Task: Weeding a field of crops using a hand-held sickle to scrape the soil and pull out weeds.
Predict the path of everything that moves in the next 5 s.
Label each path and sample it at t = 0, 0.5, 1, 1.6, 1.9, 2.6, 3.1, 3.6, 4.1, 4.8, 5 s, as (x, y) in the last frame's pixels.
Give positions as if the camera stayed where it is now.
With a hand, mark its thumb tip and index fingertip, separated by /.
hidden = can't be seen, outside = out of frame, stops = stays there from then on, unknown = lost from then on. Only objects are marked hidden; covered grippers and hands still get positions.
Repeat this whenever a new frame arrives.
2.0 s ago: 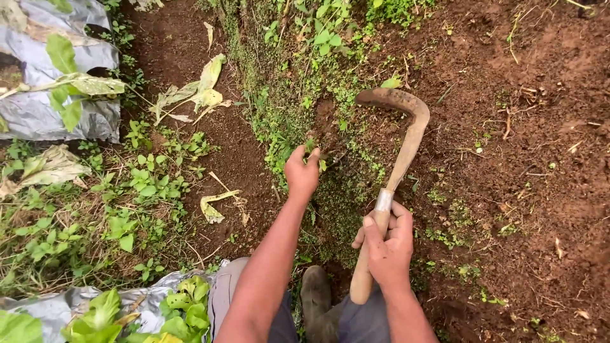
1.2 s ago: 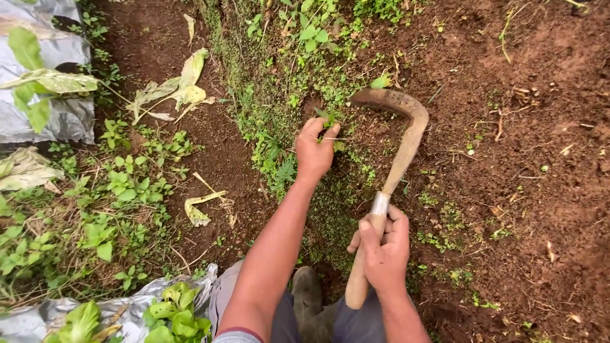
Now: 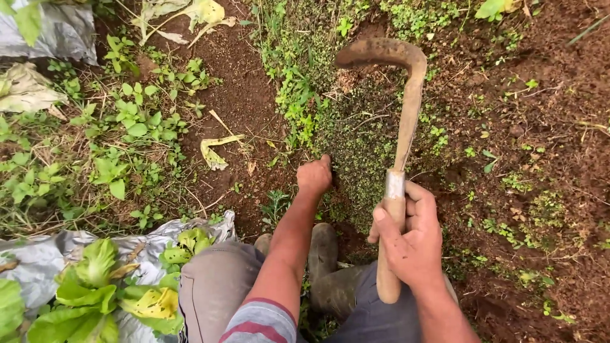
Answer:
wooden-handled sickle: (400, 160) (393, 169) (392, 175) (385, 124) (373, 105) (365, 112) (322, 105) (316, 123) (310, 118) (304, 171) (308, 149)
bunch of green weeds: (301, 107) (301, 107) (301, 107) (301, 107) (301, 107) (307, 92) (296, 111) (293, 115) (274, 142) stops
left hand: (324, 171)/(323, 171) (303, 217)/(301, 222) (266, 173)/(263, 170) (319, 132)/(313, 107) (312, 133)/(318, 127) (321, 85)/(311, 77) (288, 114)/(294, 107) (279, 119)/(286, 119) (263, 151)/(263, 150) (263, 148)/(264, 140) (261, 150)/(262, 141)
right hand: (382, 211)/(397, 182) (377, 218)/(392, 189) (377, 228)/(388, 197) (367, 171)/(380, 153) (358, 150)/(369, 131) (351, 157)/(363, 135) (318, 136)/(331, 112) (304, 147)/(321, 126) (301, 139)/(317, 118) (296, 193)/(309, 173) (297, 172)/(315, 153)

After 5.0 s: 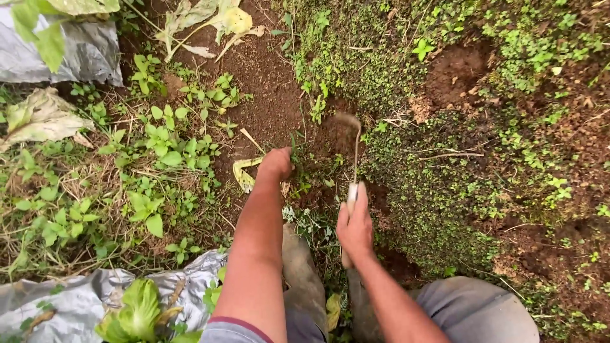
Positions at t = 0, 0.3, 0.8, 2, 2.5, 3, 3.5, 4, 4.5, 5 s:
wooden-handled sickle: (355, 181) (340, 237) (342, 235) (320, 237) (306, 240) (274, 212) (480, 208) outside outside outside
bunch of green weeds: (303, 168) (303, 169) (309, 191) (289, 210) (290, 216) (195, 211) outside hidden hidden hidden
left hand: (290, 171)/(290, 161) (279, 173)/(289, 154) (287, 184)/(286, 173) (268, 200)/(262, 190) (283, 196)/(258, 191) (155, 224)/(122, 208) (371, 145)/(347, 144) outside (576, 63)/(577, 64) (544, 259)/(495, 227)
right hand: (344, 208)/(362, 184) (331, 262)/(348, 239) (335, 257)/(343, 241) (322, 254)/(322, 243) (304, 253)/(307, 247) (275, 242)/(278, 217) (464, 265)/(465, 214) outside outside outside

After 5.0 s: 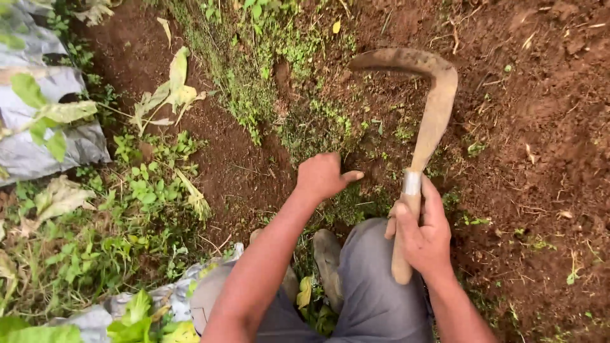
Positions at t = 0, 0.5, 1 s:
wooden-handled sickle: (417, 162) (401, 176) (345, 154)
left hand: (360, 176)/(337, 169) (304, 190)/(295, 182) (290, 166)/(287, 165)
right hand: (402, 204)/(418, 170) (389, 217)/(400, 184) (337, 192)/(347, 163)

